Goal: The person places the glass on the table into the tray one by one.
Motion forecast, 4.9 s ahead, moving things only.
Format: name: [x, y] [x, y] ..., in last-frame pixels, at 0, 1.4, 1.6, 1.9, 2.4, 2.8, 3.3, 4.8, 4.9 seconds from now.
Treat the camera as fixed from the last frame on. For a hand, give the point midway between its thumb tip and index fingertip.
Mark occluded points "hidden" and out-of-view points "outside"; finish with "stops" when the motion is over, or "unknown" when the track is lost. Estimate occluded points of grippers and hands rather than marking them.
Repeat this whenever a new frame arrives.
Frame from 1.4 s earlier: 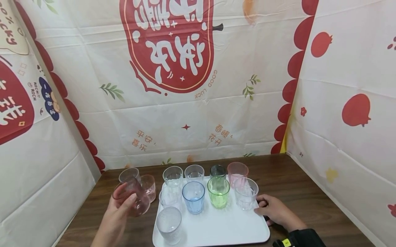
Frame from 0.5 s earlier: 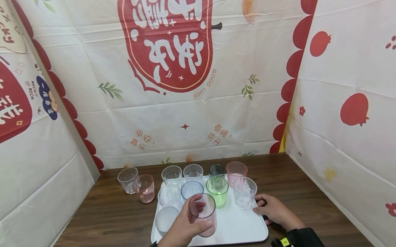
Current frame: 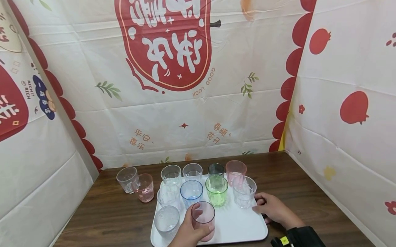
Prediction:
left hand: [212, 215] outside outside [161, 243] [121, 198] [107, 194] [86, 196] [133, 173] [133, 174]

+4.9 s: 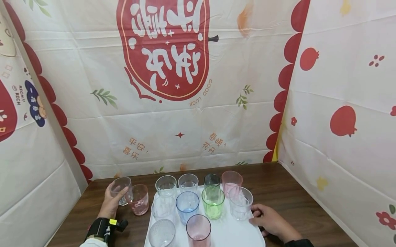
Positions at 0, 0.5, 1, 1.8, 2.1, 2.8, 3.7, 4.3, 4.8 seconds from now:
clear faceted glass: [122, 191] [108, 197] [80, 211] [103, 193] [125, 181] [196, 185] [237, 218] [236, 226] [233, 226]
left hand: [125, 185] [111, 191] [82, 204] [103, 184] [126, 171] [203, 176] [247, 212] [246, 221] [242, 220]

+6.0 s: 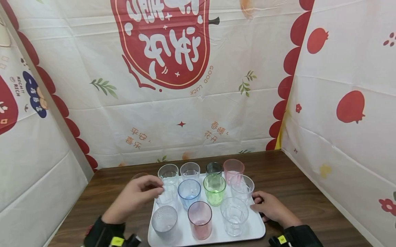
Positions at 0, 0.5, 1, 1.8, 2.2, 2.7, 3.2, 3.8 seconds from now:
pink faceted glass: [142, 188] [142, 188] [142, 188] [142, 188] [143, 187] [140, 191] [111, 199] [101, 193]
left hand: [170, 189] [113, 179] [85, 195] [133, 181] [149, 182] [147, 184] [117, 191] [104, 184]

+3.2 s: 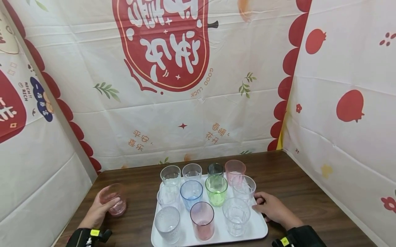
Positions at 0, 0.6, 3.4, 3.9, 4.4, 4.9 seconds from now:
pink faceted glass: [114, 200] [104, 193] [267, 212] [263, 214] [259, 215] [259, 215]
left hand: [120, 192] [108, 186] [279, 213] [272, 213] [249, 201] [199, 191]

